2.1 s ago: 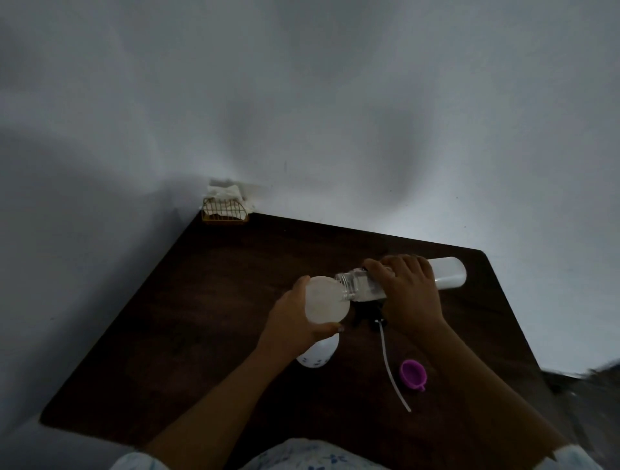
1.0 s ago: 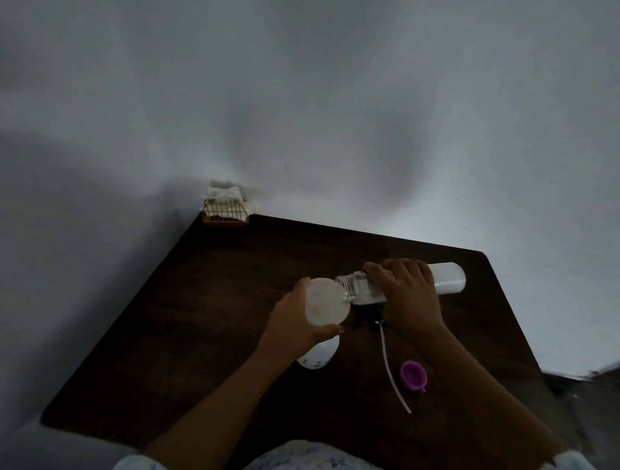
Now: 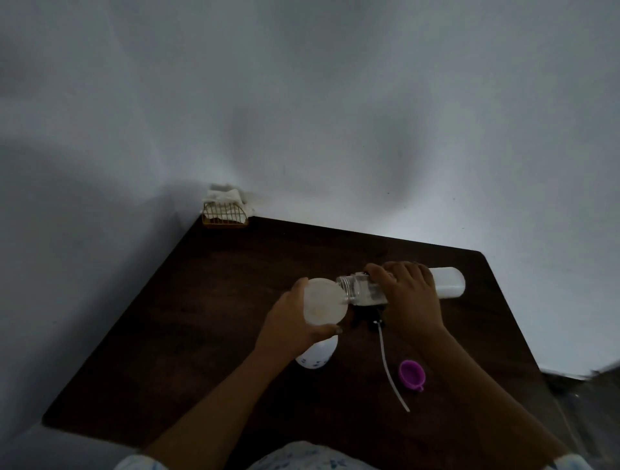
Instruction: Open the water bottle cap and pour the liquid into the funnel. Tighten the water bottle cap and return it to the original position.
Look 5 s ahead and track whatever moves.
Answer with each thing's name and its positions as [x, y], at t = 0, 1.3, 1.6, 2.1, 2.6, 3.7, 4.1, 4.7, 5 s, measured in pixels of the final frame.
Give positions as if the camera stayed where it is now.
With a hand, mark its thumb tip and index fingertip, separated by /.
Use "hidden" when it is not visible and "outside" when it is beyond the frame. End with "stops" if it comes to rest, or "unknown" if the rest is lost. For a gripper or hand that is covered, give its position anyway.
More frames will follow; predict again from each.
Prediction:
clear water bottle: [402, 287] [406, 346] [409, 350] [410, 345] [409, 347] [406, 355] [402, 358] [405, 357] [406, 350]
purple bottle cap: [412, 375] [407, 370] [421, 347] [454, 294] [444, 311] [427, 330] [428, 324] [429, 313] [427, 323]
left hand: [342, 329]/[310, 276] [424, 353]/[417, 305] [426, 362]/[422, 317] [429, 356]/[419, 305] [437, 346]/[429, 302] [421, 355]/[417, 310] [421, 351]/[411, 307] [420, 346]/[413, 301] [428, 352]/[419, 294]
right hand: [383, 315]/[369, 269] [405, 369]/[402, 340] [402, 370]/[401, 360] [449, 302]/[461, 285] [419, 323]/[441, 286] [410, 348]/[393, 305] [413, 335]/[393, 302] [418, 328]/[398, 302] [412, 300]/[427, 301]

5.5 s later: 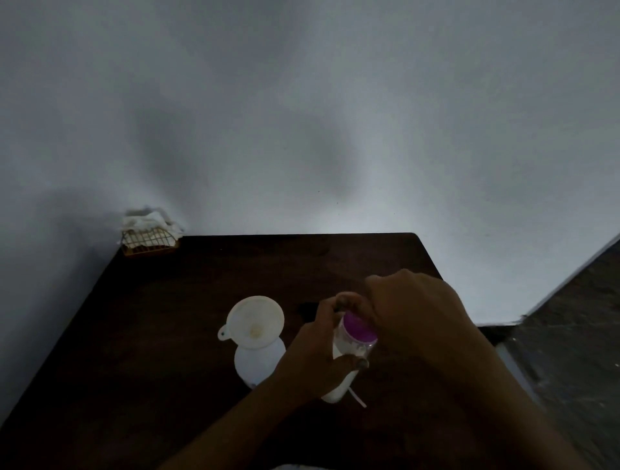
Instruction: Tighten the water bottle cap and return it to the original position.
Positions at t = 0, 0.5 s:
purple bottle cap: [359, 327] [355, 315]
right hand: [339, 299]/[367, 297] [330, 330]/[338, 292]

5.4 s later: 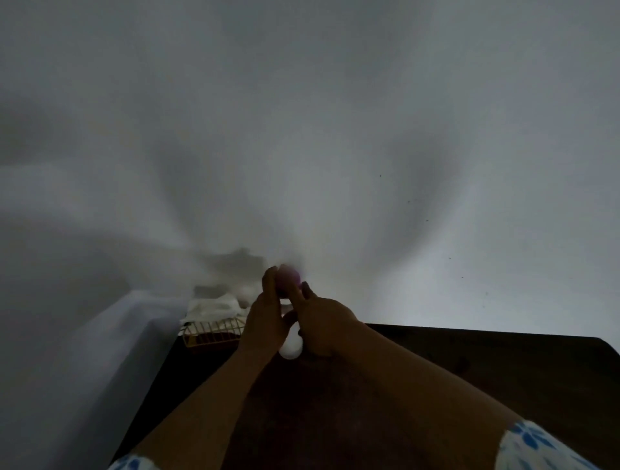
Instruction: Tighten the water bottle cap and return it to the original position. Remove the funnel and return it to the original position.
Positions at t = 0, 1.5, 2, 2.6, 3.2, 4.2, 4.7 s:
white plastic funnel: hidden outside outside outside outside outside [384, 451]

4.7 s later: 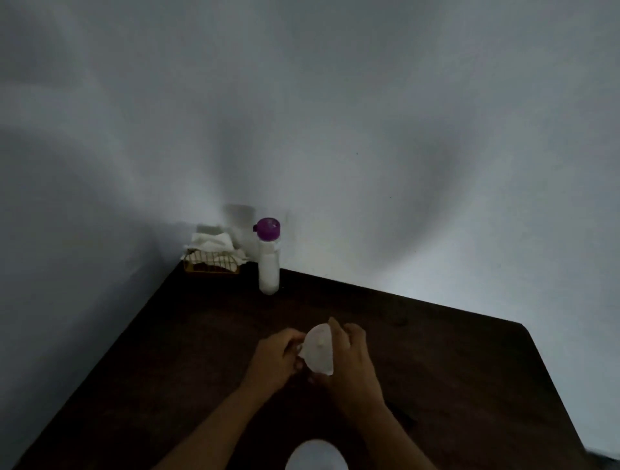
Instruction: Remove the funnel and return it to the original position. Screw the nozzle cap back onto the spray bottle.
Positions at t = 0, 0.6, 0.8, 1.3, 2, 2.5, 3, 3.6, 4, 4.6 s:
white plastic funnel: [319, 349] [318, 291] [320, 285] [302, 284] stops
black spray nozzle with tube: [396, 419] [396, 419] [396, 419] [396, 419] [396, 419] [414, 388] [490, 377] [457, 367] [348, 431] [319, 467]
left hand: [302, 342]/[311, 339] [299, 294]/[300, 281] [306, 291]/[302, 272] [325, 325]/[323, 300] [302, 456]/[317, 417] outside/[326, 445] outside/[322, 440] outside/[322, 441] outside/[317, 439] outside/[323, 455]
right hand: [303, 374]/[332, 312] [312, 311]/[335, 277] [311, 312]/[338, 280] [323, 327]/[349, 297] [382, 420]/[403, 395] [409, 403]/[420, 387] [471, 381]/[480, 364] [441, 376]/[463, 361] [338, 450]/[354, 412] outside/[330, 430]

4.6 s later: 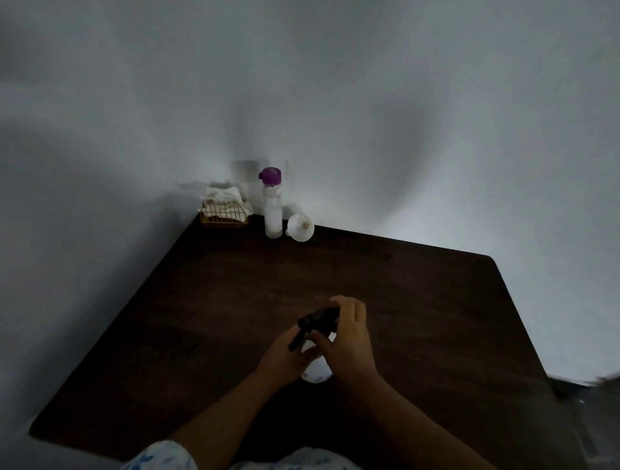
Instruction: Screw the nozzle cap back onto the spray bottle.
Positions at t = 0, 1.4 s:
right hand: [311, 332]/[325, 299] [307, 338]/[322, 319]

